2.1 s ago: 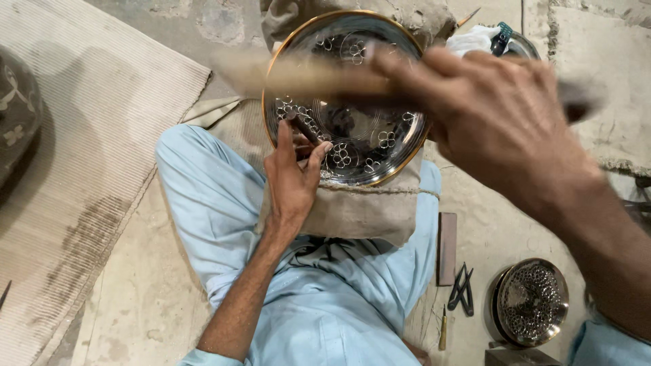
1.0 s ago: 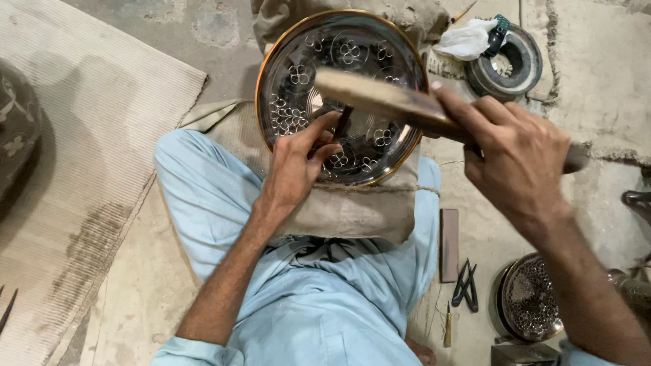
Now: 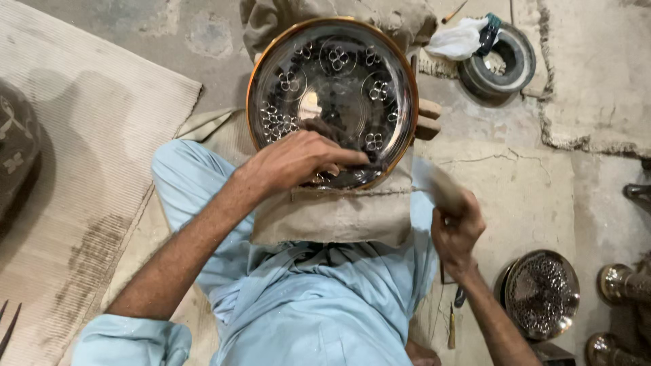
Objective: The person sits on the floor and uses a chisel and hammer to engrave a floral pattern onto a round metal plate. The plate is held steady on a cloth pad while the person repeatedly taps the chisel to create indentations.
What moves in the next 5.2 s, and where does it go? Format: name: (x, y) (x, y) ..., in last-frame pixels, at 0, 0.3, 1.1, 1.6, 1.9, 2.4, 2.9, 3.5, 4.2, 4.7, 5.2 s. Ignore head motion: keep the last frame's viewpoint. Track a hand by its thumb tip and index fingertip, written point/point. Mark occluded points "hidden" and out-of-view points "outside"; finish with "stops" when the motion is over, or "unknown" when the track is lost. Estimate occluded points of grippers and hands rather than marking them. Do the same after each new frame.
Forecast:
long wooden hammer stick: (444, 191) (455, 213) (458, 103) (428, 81) (419, 111) (435, 133) (442, 181) (454, 229) (432, 196) (409, 88) (401, 84)
small dark metal chisel: (354, 168) (364, 177) (331, 128) (320, 124) (320, 127) (319, 132) (354, 158) (362, 172) (315, 130) (308, 130) (307, 128)
left hand: (341, 161)/(371, 157) (334, 164)/(372, 162) (324, 152)/(326, 114) (322, 149)/(316, 113) (316, 149)/(315, 115) (318, 152)/(316, 118) (336, 169)/(368, 152) (337, 166)/(370, 161) (321, 153)/(313, 118) (321, 151)/(301, 118) (321, 150)/(304, 119)
right hand: (440, 200)/(447, 189) (440, 204)/(448, 197) (459, 153)/(467, 106) (444, 127)/(437, 74) (447, 127)/(429, 79) (455, 147)/(437, 107) (422, 221)/(450, 186) (403, 252)/(428, 238) (420, 233)/(438, 206) (440, 128)/(435, 71) (433, 113)/(417, 76)

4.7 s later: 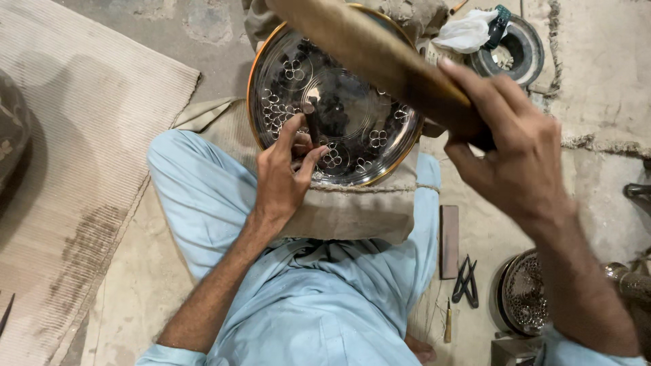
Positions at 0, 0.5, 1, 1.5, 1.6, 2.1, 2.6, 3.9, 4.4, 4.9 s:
long wooden hammer stick: (422, 86) (412, 80) (429, 87) (466, 119) (427, 156) (433, 196) (437, 136) (414, 78) (455, 140) (432, 205)
small dark metal chisel: (312, 126) (311, 123) (326, 124) (351, 143) (350, 146) (345, 153) (307, 126) (301, 129) (357, 148) (368, 162)
left hand: (325, 148)/(306, 113) (325, 146)/(309, 114) (327, 150)/(323, 115) (336, 160)/(357, 129) (334, 164)/(358, 133) (331, 155)/(360, 138) (316, 148)/(302, 110) (319, 149)/(301, 116) (341, 160)/(375, 137) (340, 157)/(373, 152)
right hand: (451, 129)/(451, 70) (444, 113)/(430, 73) (457, 133)/(445, 88) (451, 181)/(462, 128) (453, 198)/(458, 152) (443, 228)/(451, 203) (452, 173)/(461, 126) (446, 109)/(430, 69) (458, 178)/(469, 157) (435, 227)/(446, 212)

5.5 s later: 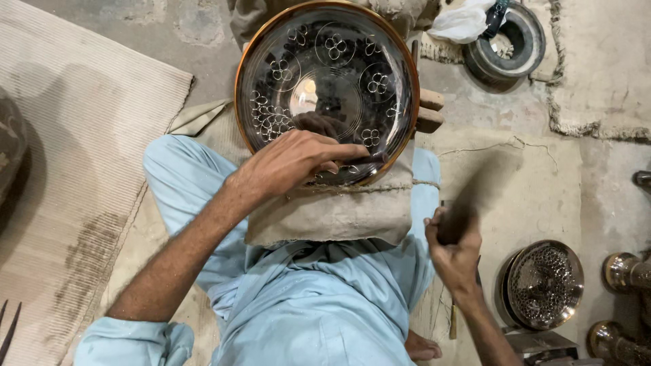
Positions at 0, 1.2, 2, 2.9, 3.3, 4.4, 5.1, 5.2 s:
long wooden hammer stick: (468, 203) (409, 86) (448, 108) (440, 165) (445, 178) (429, 74) (459, 76) (517, 108)
small dark metal chisel: (359, 160) (302, 136) (315, 136) (343, 149) (333, 140) (289, 137) (322, 128) (343, 136)
left hand: (330, 163)/(363, 151) (321, 153)/(298, 123) (324, 156)/(311, 118) (335, 169)/(361, 135) (328, 157)/(343, 118) (309, 153)/(283, 122) (330, 156)/(320, 109) (335, 157)/(347, 119)
right hand: (431, 221)/(445, 207) (430, 104)/(390, 58) (463, 117)/(430, 82) (457, 188)/(468, 148) (458, 212)/(464, 170) (421, 80)/(379, 52) (423, 143)/(429, 110) (410, 176)/(428, 150)

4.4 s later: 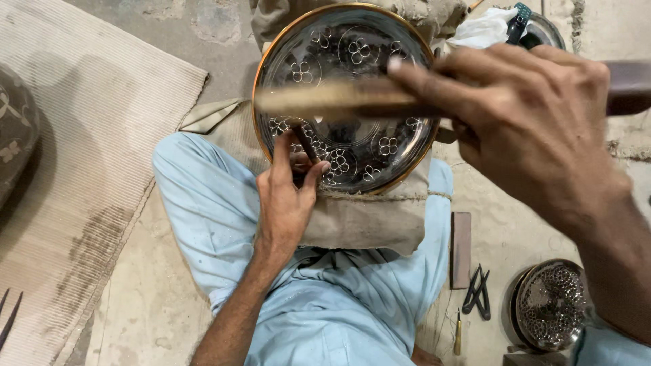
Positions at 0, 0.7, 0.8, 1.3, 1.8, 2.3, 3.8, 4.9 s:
long wooden hammer stick: (458, 94) (491, 98) (547, 135) (514, 161) (484, 209) (492, 176) (455, 105) (479, 142)
small dark metal chisel: (306, 145) (340, 139) (361, 147) (378, 170) (381, 172) (366, 155) (326, 145) (360, 152)
left hand: (325, 162)/(301, 130) (346, 167)/(340, 120) (351, 167)/(366, 130) (353, 173)/(391, 160) (345, 174)/(384, 160) (348, 173)/(371, 138) (339, 161)/(321, 134) (355, 172)/(369, 135)
right hand: (448, 99)/(408, 69) (448, 163)/(456, 130) (430, 194)/(451, 169) (460, 205)/(487, 191) (461, 211)/(478, 196) (469, 198)/(486, 176) (455, 109)/(419, 67) (478, 183)/(494, 130)

